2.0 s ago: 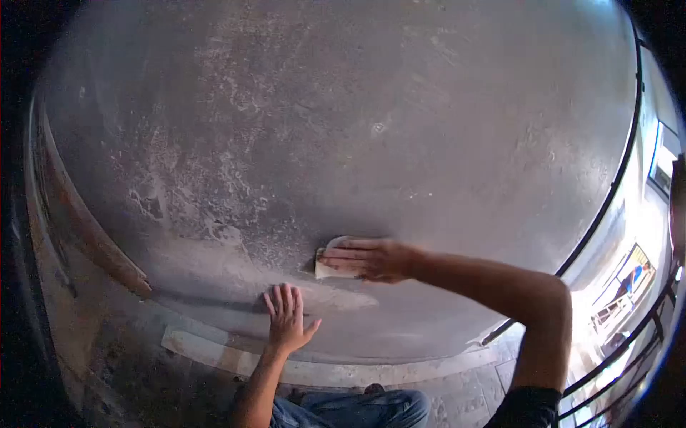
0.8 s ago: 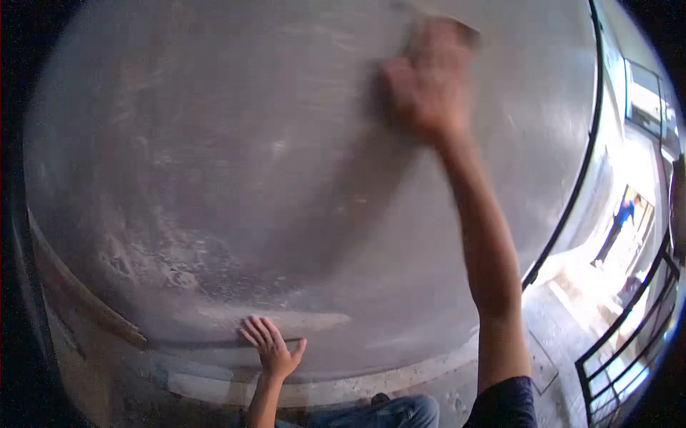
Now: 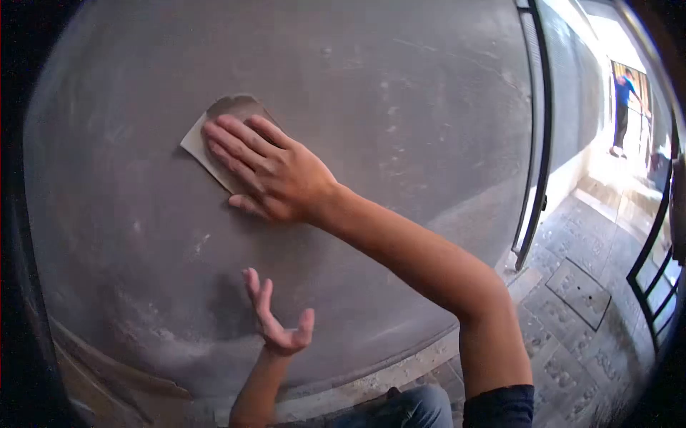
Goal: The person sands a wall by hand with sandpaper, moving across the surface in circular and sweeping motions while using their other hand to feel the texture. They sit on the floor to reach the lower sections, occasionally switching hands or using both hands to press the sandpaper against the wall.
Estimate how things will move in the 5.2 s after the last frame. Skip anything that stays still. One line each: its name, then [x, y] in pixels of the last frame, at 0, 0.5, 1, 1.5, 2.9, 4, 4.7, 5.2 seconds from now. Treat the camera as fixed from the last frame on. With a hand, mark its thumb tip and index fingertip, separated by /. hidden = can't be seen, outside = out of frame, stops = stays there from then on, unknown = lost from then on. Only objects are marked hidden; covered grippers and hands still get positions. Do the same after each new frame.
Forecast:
sheet of sandpaper: [227, 137] [489, 61] [526, 120] [493, 175] [502, 269] [505, 240] [483, 299] [445, 337]
left hand: [308, 309]/[267, 278] [367, 275]/[350, 231] [365, 269]/[349, 231] [369, 275]/[338, 234] [404, 268]/[388, 224] unknown
right hand: [235, 199]/[222, 134] [449, 67]/[474, 46] [513, 125]/[525, 111] [463, 205]/[478, 176] [492, 269]/[502, 267] [484, 246]/[503, 234] [487, 279]/[504, 259] [452, 312]/[471, 300]

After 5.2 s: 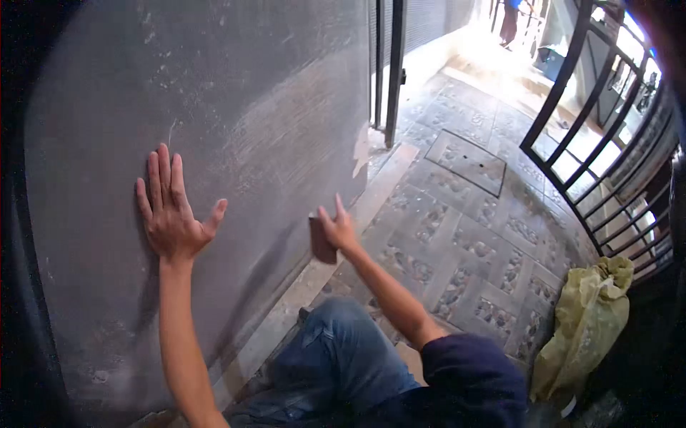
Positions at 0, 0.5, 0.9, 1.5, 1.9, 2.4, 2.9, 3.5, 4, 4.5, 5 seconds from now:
sheet of sandpaper: [323, 241] [271, 342] [252, 336] [254, 337] [261, 340] [260, 356] [257, 353] [256, 348] [264, 346] [257, 344] [255, 347]
left hand: [218, 196]/[177, 157] [245, 339]/[247, 332] [262, 345]/[250, 332] [252, 342]/[245, 344] [243, 335]/[260, 343] [250, 338]/[266, 344] [253, 350]/[267, 348] [270, 350]/[258, 341] [274, 356]/[258, 345] [264, 348]/[242, 340] [269, 351]/[242, 338]
right hand: [318, 212]/[336, 192] [250, 319]/[251, 305] [251, 329]/[250, 314] [264, 338]/[257, 327] [267, 330]/[261, 327] [263, 355]/[255, 350] [263, 355]/[252, 348] [248, 342]/[254, 327] [268, 357]/[261, 336] [259, 335]/[261, 328] [260, 338]/[260, 333]

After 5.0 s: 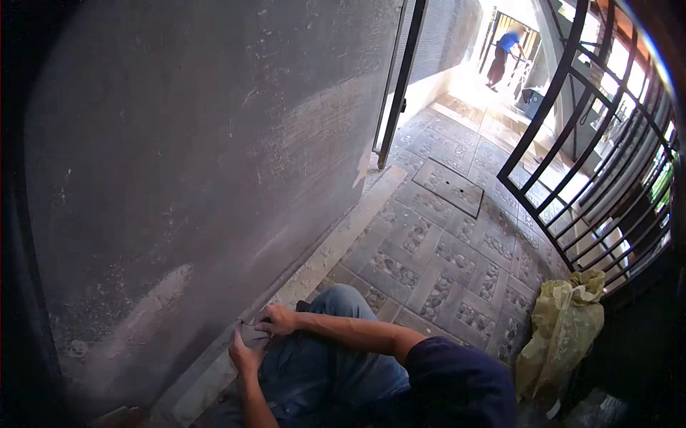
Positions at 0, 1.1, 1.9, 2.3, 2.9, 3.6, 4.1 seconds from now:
sheet of sandpaper: [254, 335] [257, 338] [250, 327] [255, 300] [265, 294] [261, 295] [275, 278]
left hand: [268, 339]/[241, 324] [270, 343]/[234, 327] [251, 337]/[236, 326] [250, 327]/[241, 326] stops
right hand: [259, 326]/[259, 322] [268, 336]/[269, 331] [250, 308]/[243, 320] [265, 283]/[261, 287] [267, 280]/[264, 284] [255, 295]/[258, 293] [279, 267]/[279, 281]

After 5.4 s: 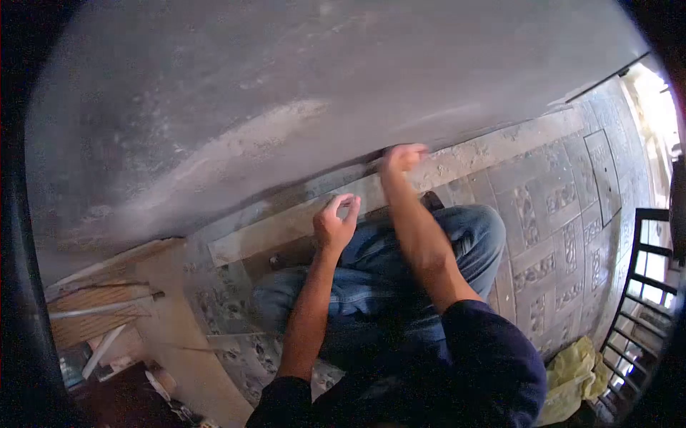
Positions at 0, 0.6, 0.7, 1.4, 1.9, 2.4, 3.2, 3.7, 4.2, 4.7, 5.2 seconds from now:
sheet of sandpaper: [388, 160] [366, 166] [357, 167] [300, 182] [306, 164] [268, 193] [265, 191] [228, 215] [235, 212] [240, 209] [235, 212]
left hand: [358, 199]/[351, 197] [359, 200]/[354, 199] [357, 195]/[352, 194] [293, 199]/[315, 196] [300, 141]/[317, 143] [266, 186]/[274, 189] [262, 189]/[263, 179] [227, 209]/[224, 206] [233, 209]/[233, 203] [239, 201]/[243, 198] [235, 207]/[234, 201]
right hand: [420, 144]/[412, 148] [388, 150]/[383, 154] [378, 148]/[368, 153] [297, 175]/[300, 160] [343, 189]/[345, 168] [393, 182]/[397, 176] [383, 193]/[388, 188] stops

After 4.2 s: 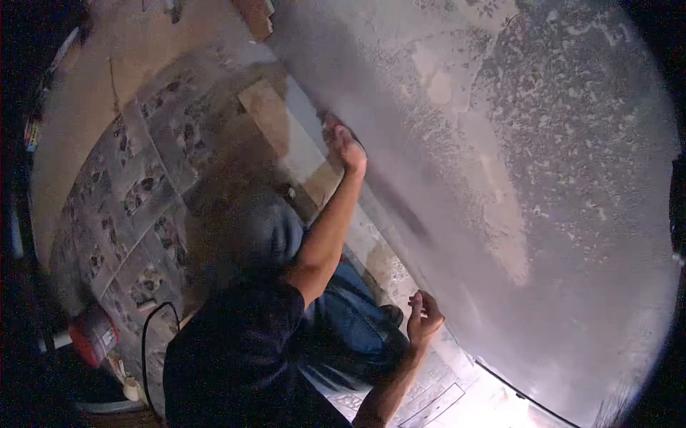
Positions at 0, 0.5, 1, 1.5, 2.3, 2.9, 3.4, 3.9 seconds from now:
sheet of sandpaper: [332, 125] [332, 126] [333, 125] [329, 118] [459, 92] [506, 40] [403, 10] [299, 77]
left hand: [339, 124]/[341, 119] [345, 128]/[344, 127] [343, 127]/[344, 120] [340, 121]/[347, 117] [471, 145]/[470, 134] [521, 103]/[535, 65] [391, 55]/[389, 39] [296, 73]/[302, 63]

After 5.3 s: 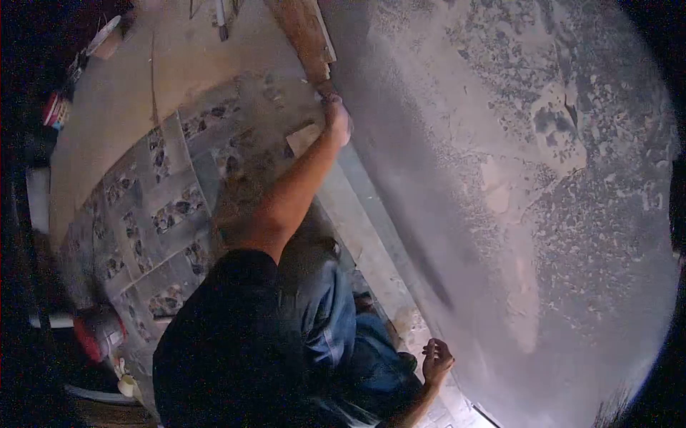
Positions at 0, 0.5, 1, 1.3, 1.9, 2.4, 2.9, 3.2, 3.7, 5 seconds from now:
sheet of sandpaper: [325, 91] [332, 99] [594, 168] [529, 231] [506, 302] hidden [601, 338] [604, 360] hidden hidden
left hand: [342, 105]/[346, 105] [354, 106]/[361, 109] [584, 227]/[612, 190] [533, 261]/[558, 234] [484, 319]/[510, 318] unknown
right hand: [432, 342]/[432, 342] [436, 343]/[434, 344] [439, 351]/[441, 349] [437, 360]/[441, 356] [442, 375]/[446, 368] [445, 374]/[450, 367] [536, 426]/[581, 412] [574, 369]/[609, 366] unknown

